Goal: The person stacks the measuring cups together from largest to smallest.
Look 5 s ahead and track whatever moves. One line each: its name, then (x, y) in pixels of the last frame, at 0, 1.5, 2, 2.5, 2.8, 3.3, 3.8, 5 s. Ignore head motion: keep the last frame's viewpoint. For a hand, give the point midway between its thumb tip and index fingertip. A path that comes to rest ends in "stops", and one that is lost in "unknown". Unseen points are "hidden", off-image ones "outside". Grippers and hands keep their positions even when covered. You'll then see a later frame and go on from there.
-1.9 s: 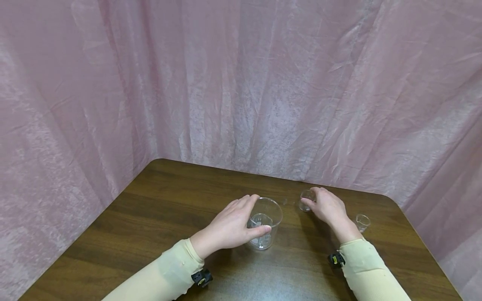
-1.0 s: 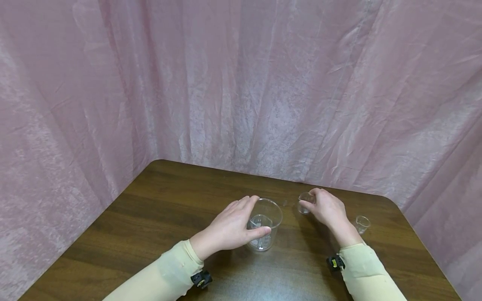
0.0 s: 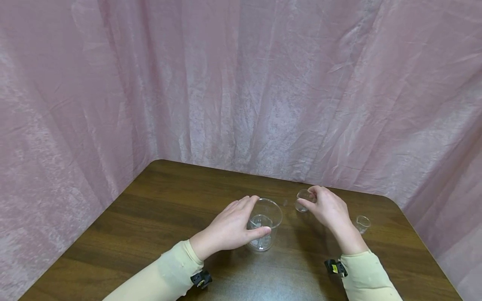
small clear measuring cup: (304, 200) (304, 196) (304, 195) (303, 194) (301, 195) (297, 197) (293, 197) (276, 200)
right hand: (301, 196) (300, 193) (301, 191) (299, 190) (298, 190) (294, 192) (290, 191) (273, 196)

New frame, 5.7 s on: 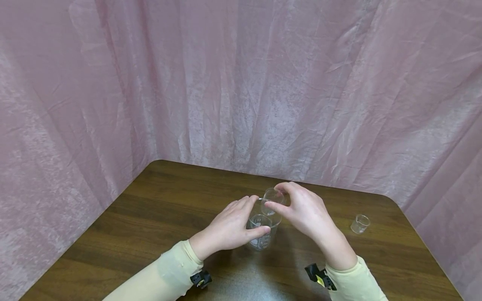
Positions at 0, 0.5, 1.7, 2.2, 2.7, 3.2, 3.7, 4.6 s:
small clear measuring cup: (272, 202) (268, 205) (264, 212) (262, 215) (261, 217) (261, 219) (260, 221) (259, 223)
right hand: (269, 198) (264, 202) (260, 208) (259, 212) (258, 214) (258, 216) (257, 217) (257, 221)

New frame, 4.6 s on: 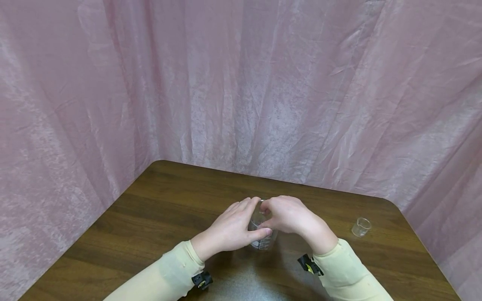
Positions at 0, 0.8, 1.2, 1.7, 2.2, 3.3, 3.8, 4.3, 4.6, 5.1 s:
small clear measuring cup: (261, 225) (260, 227) (260, 228) (260, 229) (260, 231) (260, 238) stops
right hand: (259, 223) (260, 224) (261, 224) (260, 225) (260, 225) (257, 219) (259, 213) (263, 211) (267, 208) (276, 205)

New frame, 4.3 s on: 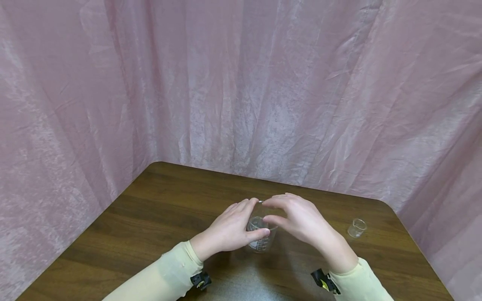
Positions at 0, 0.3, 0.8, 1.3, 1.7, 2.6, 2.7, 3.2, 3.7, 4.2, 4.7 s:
right hand: (261, 211) (265, 209) (274, 205) (282, 204) (287, 204) (300, 204) (302, 204) (310, 203) (319, 202) (327, 202) (333, 201)

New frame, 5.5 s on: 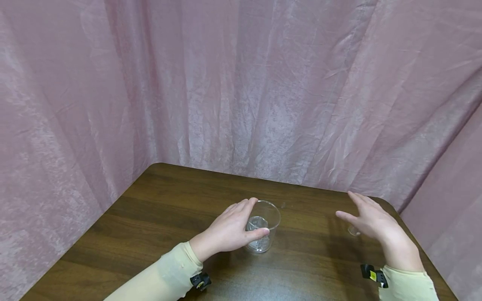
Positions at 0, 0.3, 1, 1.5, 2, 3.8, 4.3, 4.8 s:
right hand: (340, 200) (343, 202) (347, 205) (350, 206) (352, 208) unknown

